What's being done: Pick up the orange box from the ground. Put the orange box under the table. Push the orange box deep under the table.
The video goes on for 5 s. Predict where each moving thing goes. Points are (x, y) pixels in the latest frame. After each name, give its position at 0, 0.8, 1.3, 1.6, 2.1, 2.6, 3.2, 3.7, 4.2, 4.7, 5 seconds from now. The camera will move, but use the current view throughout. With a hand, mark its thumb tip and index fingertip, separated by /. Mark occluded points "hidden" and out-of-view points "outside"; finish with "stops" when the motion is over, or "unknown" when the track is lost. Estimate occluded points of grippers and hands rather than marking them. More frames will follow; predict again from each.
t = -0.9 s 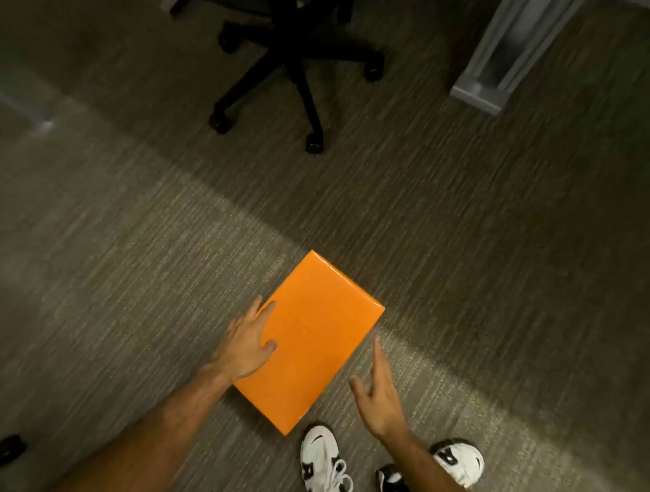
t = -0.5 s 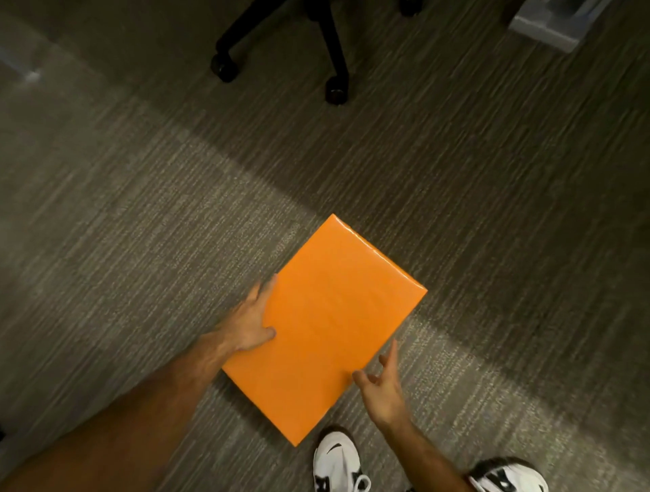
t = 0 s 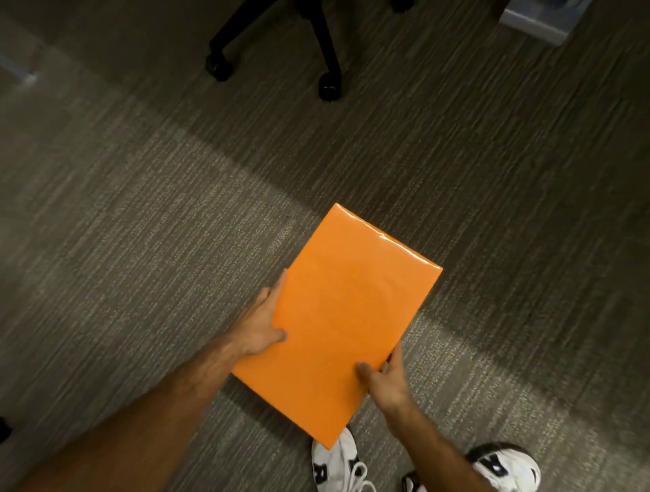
orange box: (338, 321) outside outside outside (627, 126) (633, 120) outside outside stops
left hand: (290, 333)/(284, 266) (648, 135)/outside outside (609, 109)/(610, 49) (586, 133)/(588, 92) (593, 181)/(606, 136) (614, 148)/(629, 101) (646, 102)/outside (640, 75)/(620, 43) (638, 78)/(617, 40) (624, 80)/(611, 38)
right hand: (363, 361)/(395, 328) outside outside outside (643, 153)/outside (585, 176)/(626, 150) (612, 140)/outside (644, 95)/outside (649, 89)/outside outside outside

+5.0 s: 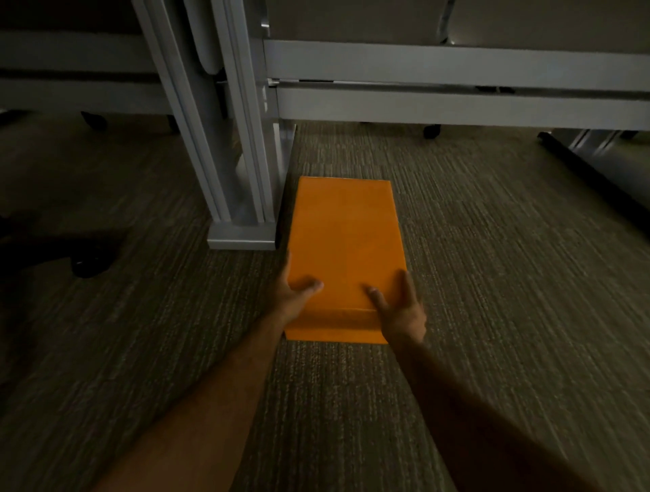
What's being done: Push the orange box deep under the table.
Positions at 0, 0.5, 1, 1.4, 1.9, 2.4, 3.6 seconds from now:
orange box: (345, 251) (340, 252) (318, 247) (318, 238) (318, 235) (318, 228) (320, 230)
left hand: (323, 283)/(289, 250) (321, 297)/(286, 252) (297, 290)/(265, 250) (296, 273)/(265, 238) (297, 287)/(301, 254) (300, 272)/(301, 244) (293, 267)/(296, 262)
right hand: (367, 288)/(406, 270) (359, 312)/(404, 267) (333, 306)/(376, 261) (332, 293)/(374, 252) (331, 288)/(371, 251) (336, 280)/(351, 246) (349, 293)/(348, 264)

